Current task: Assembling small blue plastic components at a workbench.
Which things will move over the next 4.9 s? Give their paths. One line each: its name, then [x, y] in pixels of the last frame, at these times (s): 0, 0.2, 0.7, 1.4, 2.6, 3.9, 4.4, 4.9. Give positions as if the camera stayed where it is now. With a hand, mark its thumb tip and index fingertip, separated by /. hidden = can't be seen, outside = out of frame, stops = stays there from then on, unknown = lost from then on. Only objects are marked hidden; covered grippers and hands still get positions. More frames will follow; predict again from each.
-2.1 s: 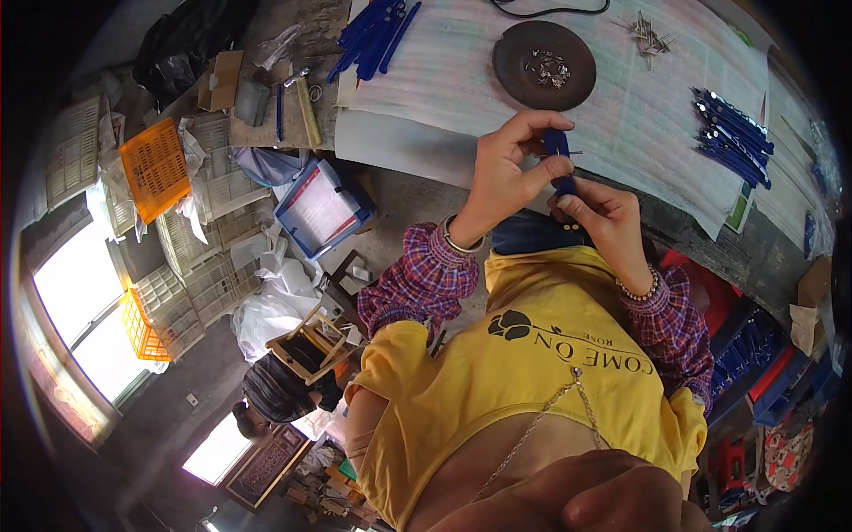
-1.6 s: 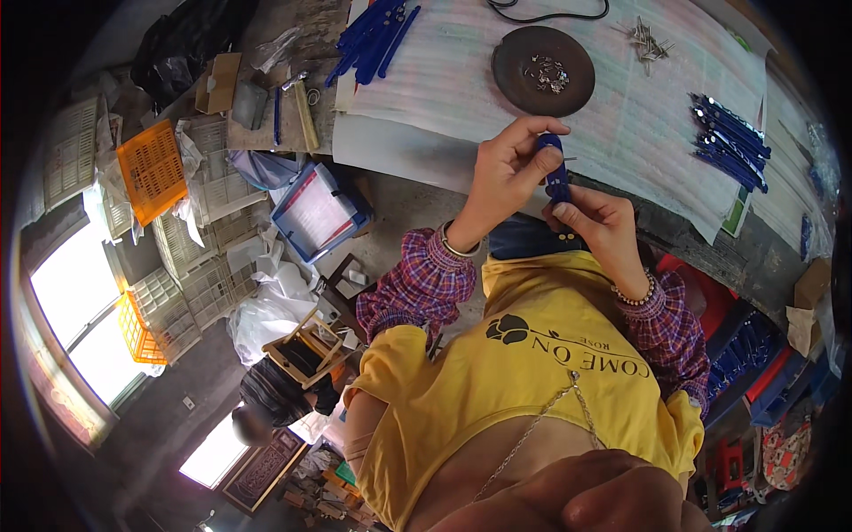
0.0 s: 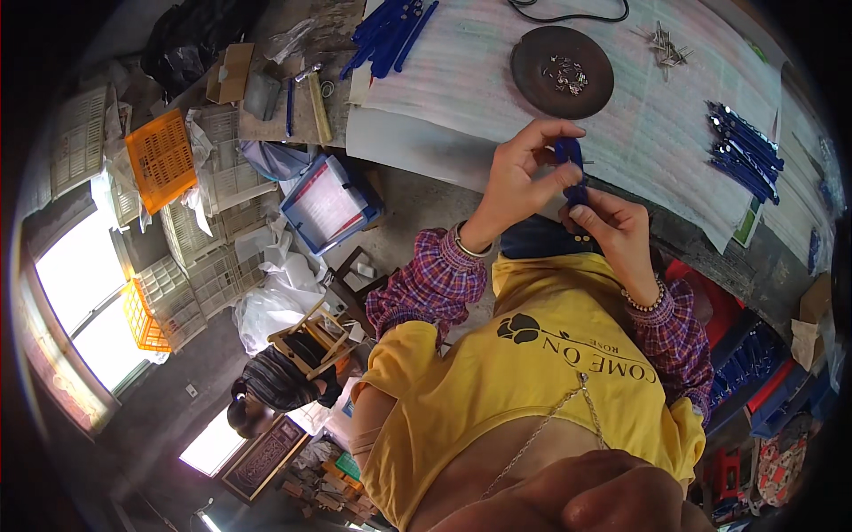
blue plastic drawing compass: [572, 170] [574, 175] [574, 170] [573, 173] [579, 180] [579, 204] [578, 210] [530, 189]
left hand: [578, 169]/[576, 132] [576, 171]/[573, 133] [580, 168]/[579, 133] [580, 169]/[578, 134] [573, 170]/[570, 131] [581, 190]/[575, 112] [584, 192]/[587, 165] [503, 164]/[505, 149]
right hand: [575, 209]/[567, 207] [575, 212]/[566, 209] [576, 210]/[568, 205] [575, 211]/[565, 206] [582, 204]/[568, 188] [593, 219]/[594, 200] [592, 202]/[588, 187] [554, 215]/[544, 192]

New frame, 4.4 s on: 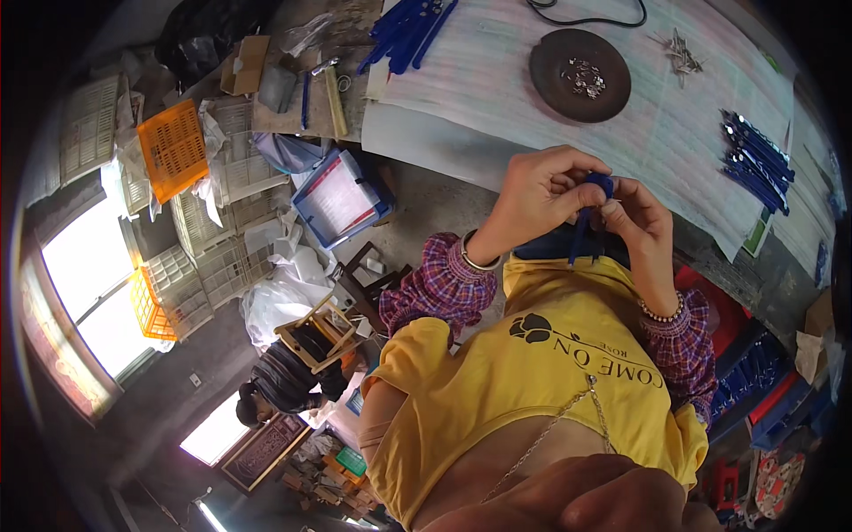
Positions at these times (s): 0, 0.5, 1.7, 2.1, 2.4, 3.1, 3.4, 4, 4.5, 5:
blue plastic drawing compass: [591, 213] [544, 191] [500, 159] [536, 169] [503, 157] [533, 167] [508, 164] [503, 164] [517, 170] [547, 172]
left hand: [597, 196]/[601, 169] [518, 164]/[520, 150] [469, 168]/[467, 158] [503, 172]/[500, 164] [474, 167]/[470, 162] [497, 171]/[497, 166] [473, 169]/[472, 164] [471, 168]/[470, 165] [483, 175]/[482, 170] [510, 180]/[512, 174]
right hand: [605, 206]/[601, 190] [567, 217]/[557, 194] [552, 185]/[546, 170] [586, 196]/[581, 182] [553, 178]/[548, 165] [581, 186]/[577, 175] [558, 183]/[552, 172] [552, 181]/[545, 170] [566, 187]/[561, 176] [594, 188]/[591, 178]

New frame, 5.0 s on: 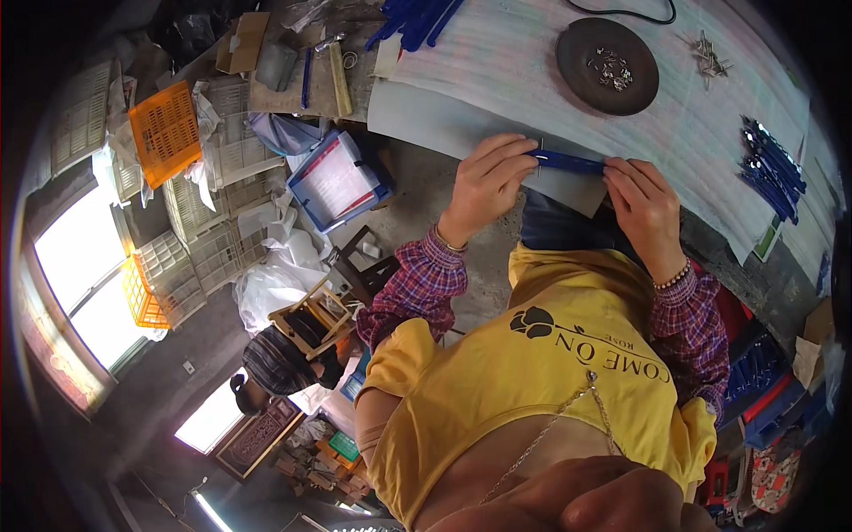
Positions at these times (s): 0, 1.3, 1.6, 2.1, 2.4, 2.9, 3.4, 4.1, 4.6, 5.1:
blue plastic drawing compass: [567, 162] [618, 187] [625, 191] [618, 196] [617, 199] [618, 198] [620, 198] [626, 202] [630, 205] [690, 275]
small metal fastener: hidden hidden hidden hidden hidden hidden hidden hidden [599, 102] [683, 185]
left hand: [528, 168]/[531, 161] [619, 179]/[617, 128] [631, 183]/[631, 137] [619, 177]/[623, 146] [625, 184]/[629, 144] [628, 185]/[630, 144] [624, 175]/[631, 139] [574, 110]/[585, 89] [590, 113]/[593, 103] [677, 187]/[681, 180]
right hand: [615, 181]/[612, 171] [621, 200]/[603, 193] [620, 204]/[605, 207] [614, 213]/[601, 203] stops

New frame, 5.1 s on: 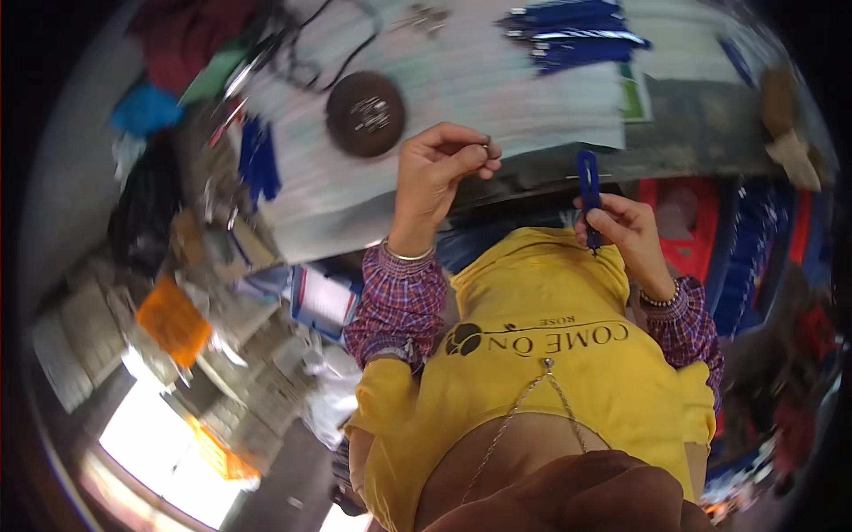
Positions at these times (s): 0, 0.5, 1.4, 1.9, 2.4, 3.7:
blue plastic drawing compass: [590, 198] [634, 203] stops
small metal fastener: [487, 141] [641, 163] hidden hidden hidden [645, 150]
left hand: [482, 149]/[484, 138] [632, 161]/[636, 155] [629, 163]/[637, 157] [632, 164]/[639, 160] [631, 163]/[638, 157] [641, 146]/[644, 126]
right hand: [592, 213]/[579, 204] [635, 214]/[622, 203] [627, 214]/[614, 204] [626, 214]/[613, 204] [626, 214]/[613, 204] [639, 217]/[625, 206]

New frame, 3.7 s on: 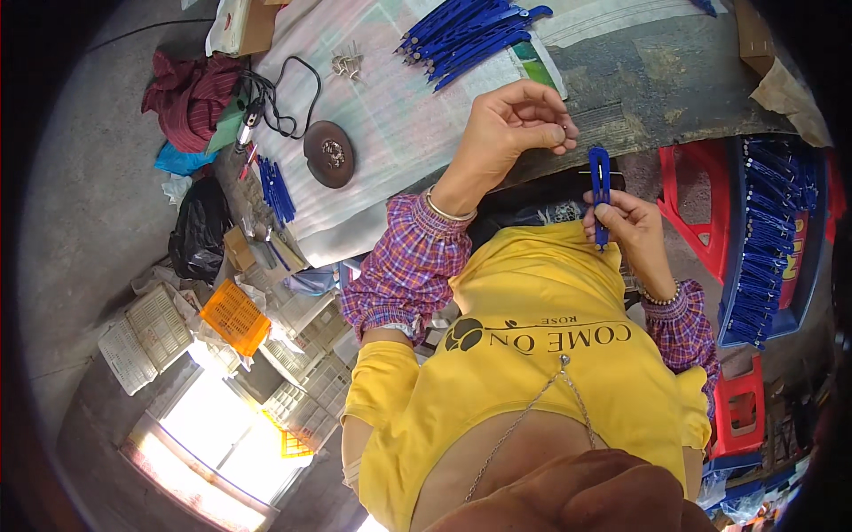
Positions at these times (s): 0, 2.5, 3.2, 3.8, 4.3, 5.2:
blue plastic drawing compass: [600, 196] [596, 189] [630, 181] [630, 182] [613, 188] [623, 187]
small wooden-handled hammer: hidden hidden [284, 247] [285, 246] [326, 164] [577, 153]
left hand: [562, 131]/[562, 107] [573, 137]/[581, 130] [288, 223]/[277, 221] [289, 243]/[280, 241] [348, 174]/[344, 158] [560, 166]/[614, 129]
right hand: [600, 208]/[587, 197] [595, 201]/[582, 191] [626, 190]/[617, 179] [627, 190]/[619, 178] [613, 195]/[602, 183] [621, 192]/[609, 181]

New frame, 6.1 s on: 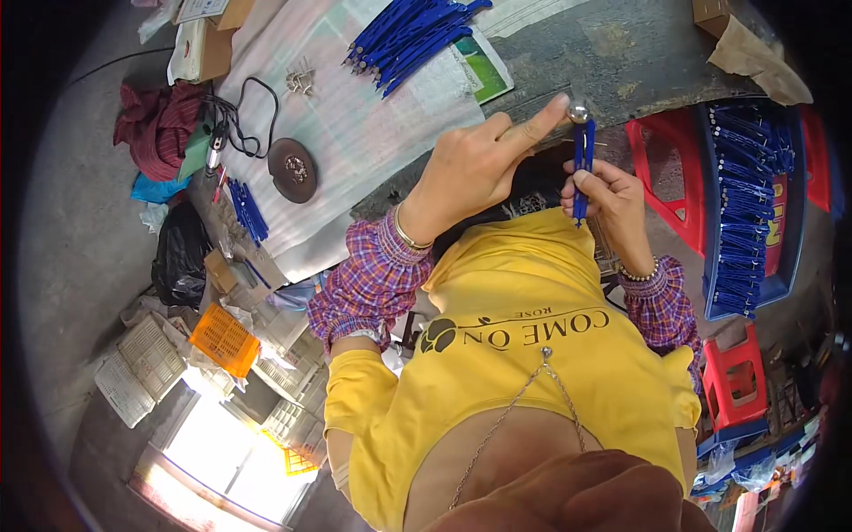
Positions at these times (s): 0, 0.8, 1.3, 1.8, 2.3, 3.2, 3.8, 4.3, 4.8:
blue plastic drawing compass: [583, 168] [578, 169] [582, 169] [587, 164] [587, 163] [557, 176] [736, 223] [739, 233] hidden
small wooden-handled hammer: [526, 137] [528, 138] [529, 135] [509, 137] [287, 225] [260, 269] [264, 286] stops
left hand: [520, 149]/[562, 106] [521, 157]/[578, 118] [519, 150]/[562, 104] [509, 157]/[537, 100] [321, 202]/[288, 183] [260, 260]/[254, 255] [282, 195]/[283, 193] [313, 188]/[311, 187] [334, 188]/[333, 184]
right hand: [579, 173]/[566, 166] [576, 171]/[563, 168] [579, 174]/[566, 167] [584, 171]/[572, 165] [585, 169]/[574, 162] [550, 184]/[545, 172] [752, 221]/[747, 205] [755, 232]/[753, 223] [757, 196]/[757, 193]

